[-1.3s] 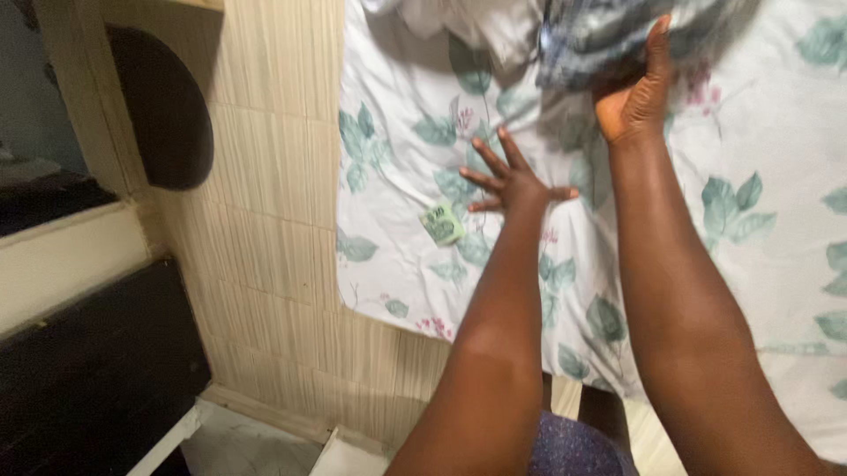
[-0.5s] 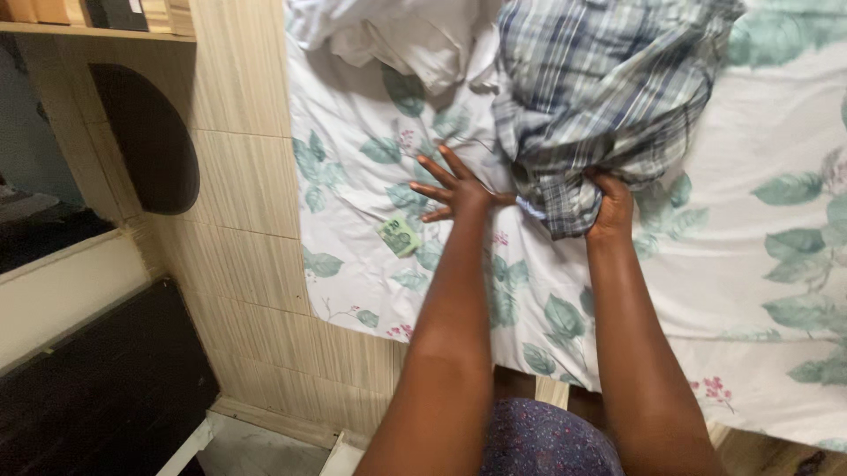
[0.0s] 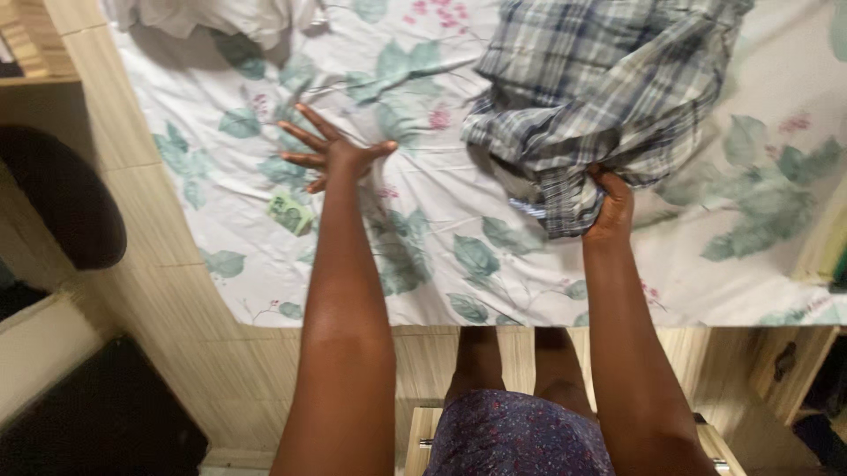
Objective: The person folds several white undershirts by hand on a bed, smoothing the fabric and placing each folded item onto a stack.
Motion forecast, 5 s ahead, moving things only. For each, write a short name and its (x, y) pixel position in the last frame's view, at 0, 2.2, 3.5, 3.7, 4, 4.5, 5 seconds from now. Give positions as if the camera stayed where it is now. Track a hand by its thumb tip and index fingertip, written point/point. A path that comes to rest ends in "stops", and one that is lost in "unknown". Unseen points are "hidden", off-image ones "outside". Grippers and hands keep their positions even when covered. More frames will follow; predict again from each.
grey plaid garment: (602, 99) (731, 56) stops
bundle of white undershirts: (225, 16) (273, 17) (438, 112) (438, 119) stops
white sleeveless undershirt: hidden hidden (440, 132) (431, 143) (530, 298) (689, 471) outside
left hand: (395, 144)/(295, 107) (423, 158)/(355, 142) (459, 181)/(422, 160) (472, 187)/(455, 174) (554, 414)/(550, 361) outside/(646, 469) outside
right hand: (599, 175)/(594, 162) outside (517, 219)/(528, 196) (523, 244)/(529, 216) (603, 293)/(555, 273) outside/(753, 462) outside

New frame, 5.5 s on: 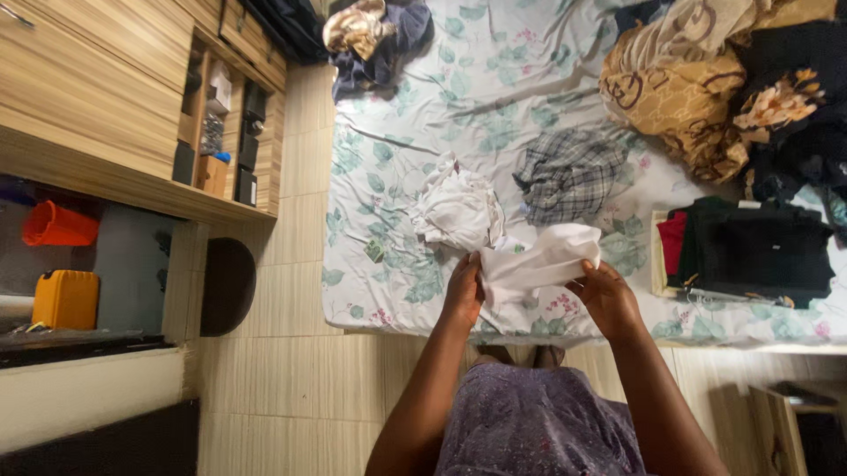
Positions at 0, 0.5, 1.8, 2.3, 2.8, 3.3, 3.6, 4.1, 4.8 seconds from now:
grey plaid garment: (569, 175) (569, 175) (411, 219) (389, 251) (395, 265) stops
white sleeveless undershirt: (540, 262) (514, 264) (491, 269) (484, 263) (474, 272) (540, 264) (584, 311) (550, 296) (518, 318)
left hand: (479, 253)/(489, 248) (524, 281)/(524, 275) (475, 281)/(478, 282) (455, 291)/(460, 291) (455, 274)/(469, 273) (569, 300)/(578, 299) (581, 365)/(591, 353) (543, 374)/(553, 349) (427, 267)/(405, 221)
right hand: (591, 258)/(572, 254) (548, 256)/(539, 250) (444, 229)/(438, 214) (412, 256)/(421, 238) (487, 255)/(478, 242) (539, 267)/(532, 259) (536, 268)/(529, 260) (534, 298)/(527, 291) (539, 308)/(533, 301)

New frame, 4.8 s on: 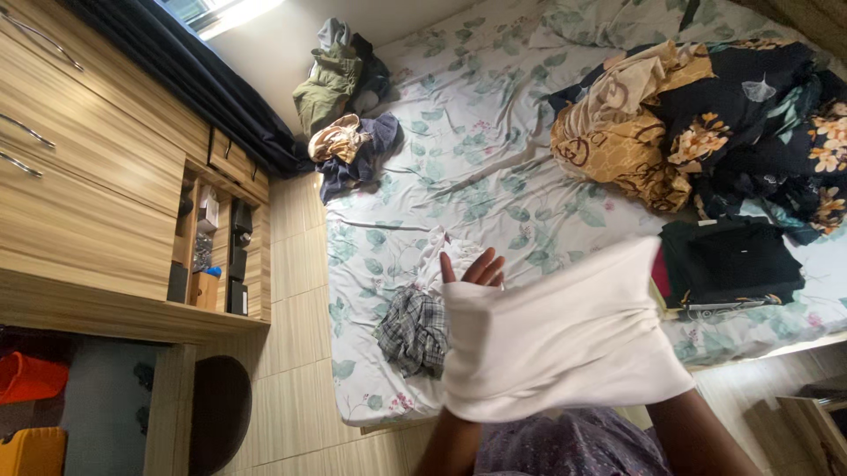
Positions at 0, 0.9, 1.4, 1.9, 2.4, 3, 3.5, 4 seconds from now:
white sleeveless undershirt: (559, 337) (529, 302) (550, 309) (550, 327) (550, 307) (592, 302) (660, 281) (618, 257)
left hand: (474, 281)/(444, 249) (490, 302)/(508, 295) (510, 315)/(517, 296) (492, 310)/(503, 301) (487, 318)/(474, 273) (513, 287)/(509, 275) (564, 306)/(548, 302) (537, 228)/(530, 232)
right hand: (571, 337)/(563, 332) (603, 298)/(593, 269) (617, 294)/(609, 247) (620, 297)/(614, 258) (632, 307)/(624, 257) (677, 271)/(674, 247) (746, 256)/(738, 246) (664, 187)/(668, 176)

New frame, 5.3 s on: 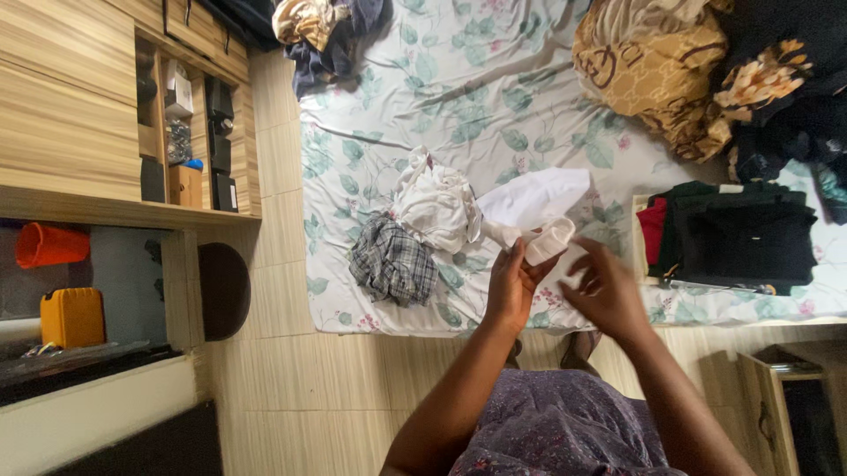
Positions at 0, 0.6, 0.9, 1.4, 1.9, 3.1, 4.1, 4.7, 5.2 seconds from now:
white sleeveless undershirt: (533, 214) (566, 252) (575, 274) (584, 261) (583, 266) (586, 265) (534, 255) (526, 221) (528, 213)
left hand: (519, 244)/(533, 236) (483, 248)/(482, 228) (472, 253)/(469, 250) (494, 275)/(488, 262) (494, 277)/(499, 252) (489, 276)/(473, 238) (468, 230)/(468, 229) (490, 259)/(472, 252) (479, 260)/(481, 261)
right hand: (565, 285)/(579, 248) (667, 214)/(656, 206) (684, 218)/(679, 206) (722, 201)/(752, 203) (688, 214)/(673, 188) (690, 250)/(706, 208) (596, 219)/(593, 213) (560, 235)/(568, 220) (591, 254)/(590, 250)

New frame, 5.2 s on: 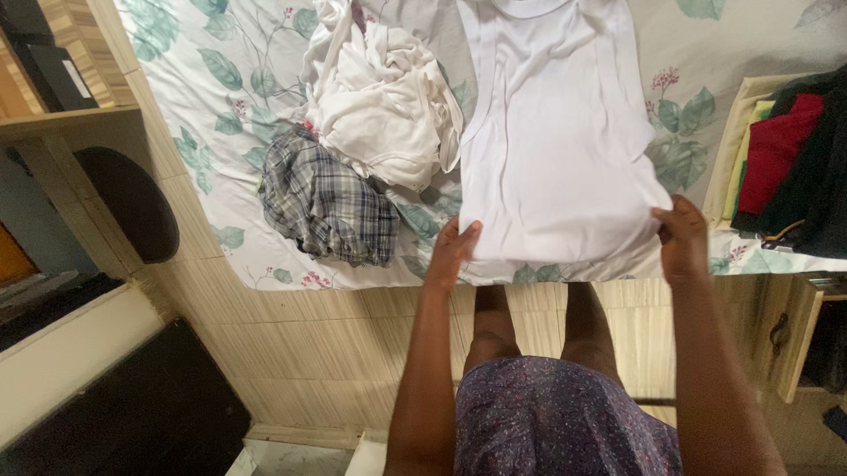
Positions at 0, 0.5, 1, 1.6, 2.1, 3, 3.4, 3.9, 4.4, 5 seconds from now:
white sleeveless undershirt: (559, 139) (555, 181) (539, 172) (561, 251) (662, 394) outside outside outside (712, 450) outside
left hand: (479, 228)/(481, 219) (490, 283)/(493, 262) (514, 271)/(503, 243) (494, 341)/(477, 302) (404, 426)/(368, 378) outside outside outside (294, 402)/(266, 376) (297, 416)/(272, 404)
right hand: (655, 211)/(651, 202) (680, 234)/(669, 232) (597, 223)/(594, 205) (619, 299)/(593, 273) outside outside outside outside outside outside

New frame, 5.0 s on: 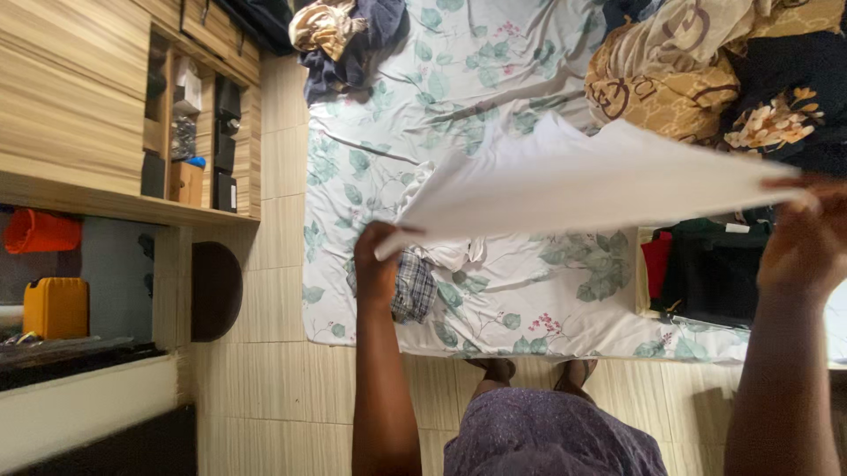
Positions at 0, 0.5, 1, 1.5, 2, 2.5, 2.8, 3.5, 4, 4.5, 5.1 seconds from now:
white sleeveless undershirt: (576, 182) (540, 229) (542, 270) (541, 236) (549, 241) (552, 258) (552, 263) (552, 239) (545, 227) (544, 232) (553, 226)
left hand: (405, 246)/(398, 238) (458, 317)/(455, 316) (465, 358)/(465, 355) (462, 246)/(459, 241) (477, 282)/(464, 283) (477, 301)/(470, 297) (478, 301)/(469, 303) (466, 207)/(464, 212) (516, 266)/(513, 244) (506, 294)/(500, 268) (465, 263)/(470, 252)
right hand: (789, 207)/(793, 213) (652, 326)/(654, 324) (637, 369)/(641, 372) (627, 233)/(634, 230) (618, 284)/(635, 282) (630, 303)/(641, 304) (616, 292)/(632, 290) (648, 223)/(658, 220) (548, 262)/(551, 238) (600, 280)/(630, 259) (647, 267)/(641, 259)

